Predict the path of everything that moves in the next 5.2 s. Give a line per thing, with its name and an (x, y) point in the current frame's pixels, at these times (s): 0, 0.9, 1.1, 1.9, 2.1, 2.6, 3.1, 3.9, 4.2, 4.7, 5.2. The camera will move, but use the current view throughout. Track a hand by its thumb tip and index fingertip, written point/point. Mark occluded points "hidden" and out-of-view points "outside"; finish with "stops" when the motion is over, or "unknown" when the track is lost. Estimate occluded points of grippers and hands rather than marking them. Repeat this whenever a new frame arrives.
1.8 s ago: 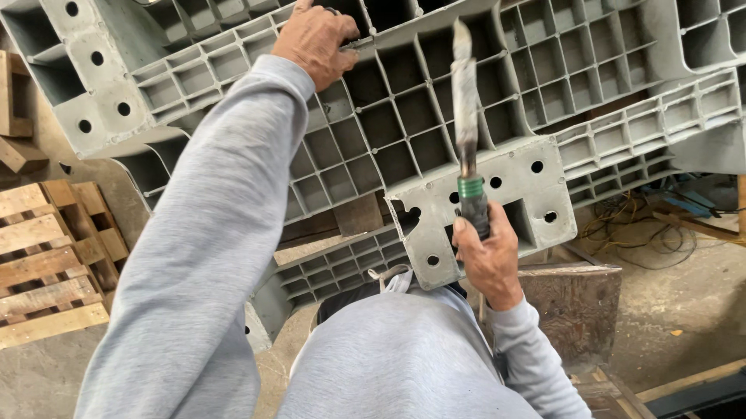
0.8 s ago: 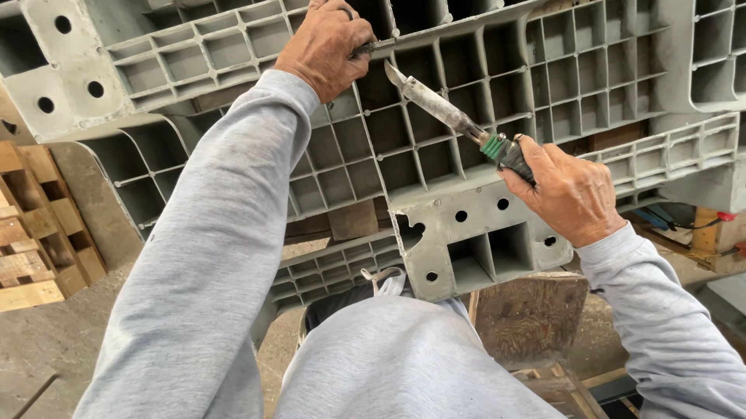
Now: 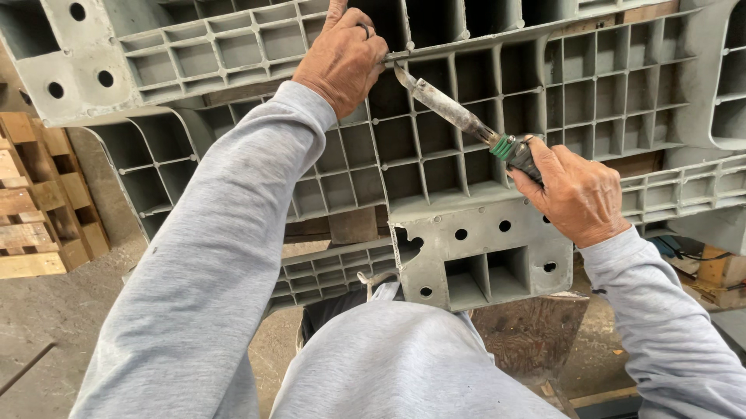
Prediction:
soldering iron with green and black handle: (484, 133) (468, 127) (466, 129) (470, 122) (473, 120) (473, 117) (470, 120) (470, 122) (468, 123) (478, 128) (479, 121)
thin grey plastic strip: (394, 56) (387, 50) (386, 49) (373, 62) (374, 66) (371, 72) (378, 58) (385, 53) stops
left hand: (383, 63)/(377, 59) (365, 55)/(367, 55) (366, 56)/(367, 57) (364, 71)/(360, 64) (354, 67)/(359, 69) (361, 80)/(358, 71) (358, 70)/(358, 68) (365, 65)/(365, 61) (364, 66)/(364, 59) (365, 64)/(364, 56) (363, 67)/(361, 68)
right hand: (516, 173)/(535, 137) (492, 165)/(513, 132) (489, 166)/(512, 134) (504, 156)/(516, 121) (508, 151)/(517, 115) (509, 146)/(518, 107) (502, 154)/(515, 118) (501, 159)/(513, 124) (498, 160)/(511, 128) (510, 165)/(522, 137) (513, 156)/(526, 129)

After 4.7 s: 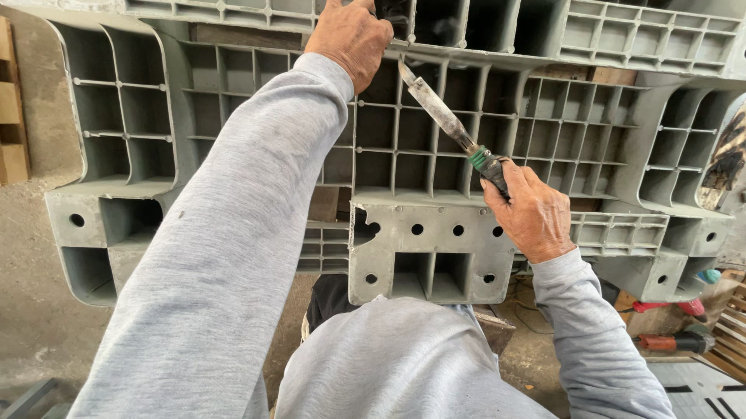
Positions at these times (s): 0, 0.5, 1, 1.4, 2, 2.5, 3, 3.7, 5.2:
soldering iron with green and black handle: (466, 142) (470, 136) (474, 131) (475, 131) (475, 130) (474, 129) (474, 128) (469, 124) (469, 131)
left hand: (374, 47)/(375, 40) (372, 50)/(369, 51) (371, 51)/(370, 54) (365, 52)/(367, 52) (376, 52)/(367, 51) (373, 50)/(367, 54) (372, 49)/(367, 51) (369, 53)/(368, 56) (363, 59)/(364, 52)
right hand: (486, 183)/(502, 161) (491, 176)/(508, 155) (497, 168)/(512, 144) (499, 169)/(513, 146) (495, 171)/(514, 142) (495, 166)/(513, 138) (494, 166)/(514, 139) (494, 159)/(510, 132) (493, 170)/(508, 141)

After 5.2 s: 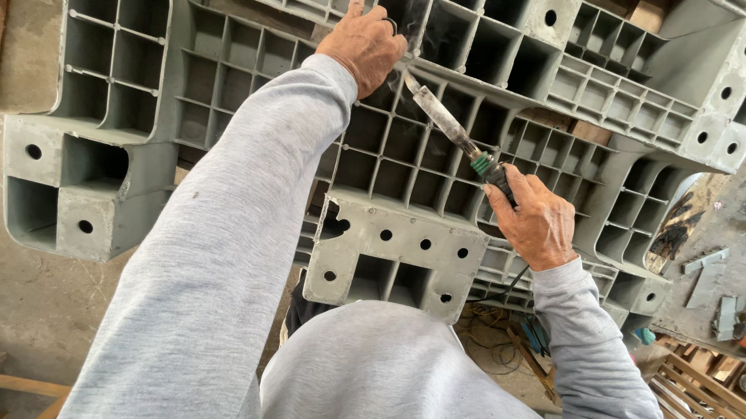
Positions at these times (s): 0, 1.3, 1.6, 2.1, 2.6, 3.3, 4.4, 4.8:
soldering iron with green and black handle: (470, 149) (476, 136) (477, 137) (477, 137) (476, 137) (454, 175) (435, 167) (441, 169)
thin grey plastic strip: (407, 59) (402, 60) (403, 60) (404, 60) (405, 60) (410, 57) (391, 55) (390, 49)
left hand: (381, 56)/(383, 51) (376, 60)/(379, 55) (376, 61)/(380, 54) (378, 61)/(382, 53) (379, 59)/(384, 54) (398, 54)/(395, 53) (384, 46)/(382, 49) (385, 46)/(387, 43)
right hand: (486, 190)/(504, 166) (498, 173)/(517, 149) (497, 172)/(517, 149) (498, 173)/(518, 148) (497, 174)/(517, 151) (461, 217)/(458, 218) (445, 209)/(441, 216) (443, 217)/(449, 208)

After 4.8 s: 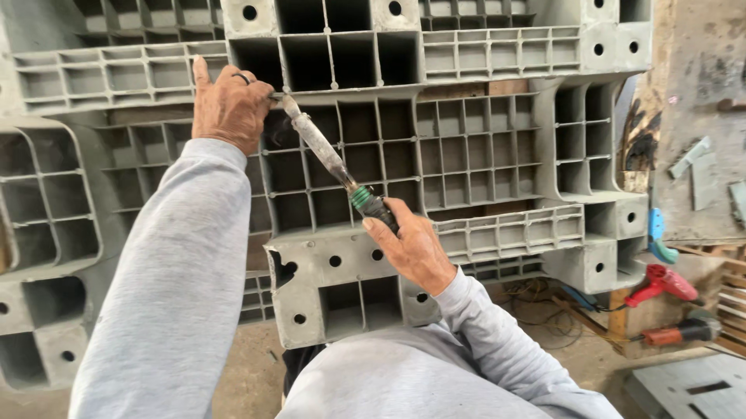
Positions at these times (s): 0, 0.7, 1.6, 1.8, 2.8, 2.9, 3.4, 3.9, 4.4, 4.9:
soldering iron with green and black handle: (350, 183) (307, 193) (307, 187) (309, 187) (312, 202) (311, 200) (310, 195) (308, 195) (304, 194) (291, 194)
thin grey plastic strip: (275, 99) (276, 89) (273, 82) (273, 83) (279, 86) (280, 86) (278, 86) (274, 88) (273, 87) (284, 90)
right hand: (368, 224)/(377, 212) (311, 240)/(334, 213) (313, 229)/(334, 203) (314, 230)/(334, 202) (316, 247)/(326, 226) (315, 245)/(326, 223) (313, 238)/(325, 216) (313, 237)/(331, 209) (304, 237)/(325, 211) (282, 235)/(305, 211)

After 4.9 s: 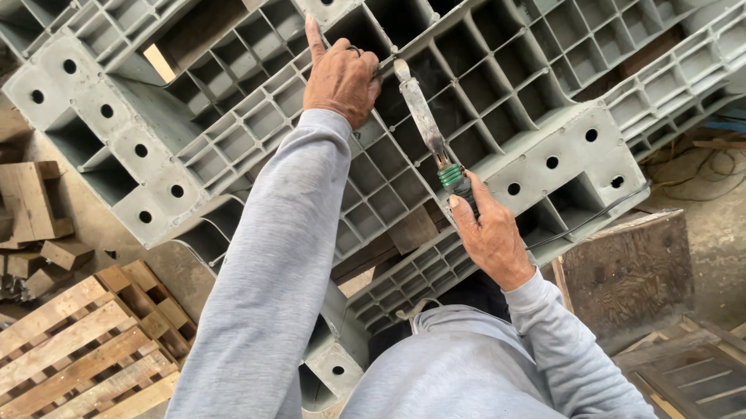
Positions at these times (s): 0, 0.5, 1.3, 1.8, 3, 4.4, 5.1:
soldering iron with green and black handle: (443, 159) (440, 158) (440, 160) (439, 160) (442, 178) (439, 156) (430, 150)
thin grey plastic strip: (384, 68) (382, 65) (382, 65) (381, 66) (371, 72) (373, 79) (376, 80)
left hand: (379, 80)/(371, 76) (375, 78)/(368, 76) (374, 79)/(368, 79) (373, 80)/(368, 79) (370, 86)/(358, 84) (369, 88)/(362, 91) (371, 91)/(364, 88)
right hand: (453, 200)/(460, 170) (452, 197)/(457, 169) (451, 201)/(455, 172) (451, 200)/(454, 172) (471, 215)/(435, 220) (452, 201)/(429, 211) (436, 200)/(418, 210)

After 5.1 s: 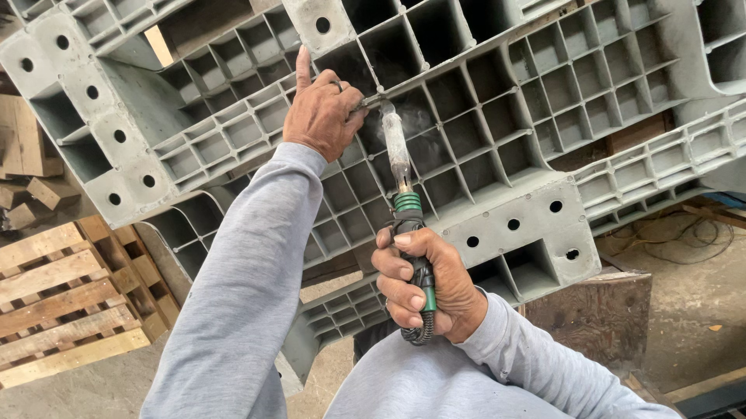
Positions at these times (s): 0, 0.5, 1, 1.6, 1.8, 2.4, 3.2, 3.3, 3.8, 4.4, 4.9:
soldering iron with green and black handle: (403, 184) (403, 184) (402, 184) (407, 192) (416, 202) (418, 202) (409, 197) (404, 198) (348, 208) (370, 208) (373, 207)
thin grey plastic strip: (369, 102) (370, 101) (368, 102) (369, 104) (369, 101) (370, 103) (372, 103) (374, 103) (354, 104) (370, 108) (370, 109)
left hand: (363, 113)/(357, 109) (362, 113)/(357, 108) (362, 113)/(356, 111) (361, 116)/(352, 113) (361, 114)/(351, 109) (364, 114)/(353, 112) (365, 115)/(357, 111) (365, 115)/(360, 112) (337, 110)/(338, 114) (355, 113)/(351, 119) (354, 114)/(352, 123)
right hand: (403, 234)/(385, 241) (405, 232)/(386, 240) (403, 232)/(384, 241) (413, 236)/(394, 244) (427, 246)/(408, 254) (431, 245)/(410, 254) (421, 239)/(398, 250) (417, 238)/(395, 250) (371, 232)/(356, 245) (394, 228)/(382, 239) (400, 226)/(387, 236)

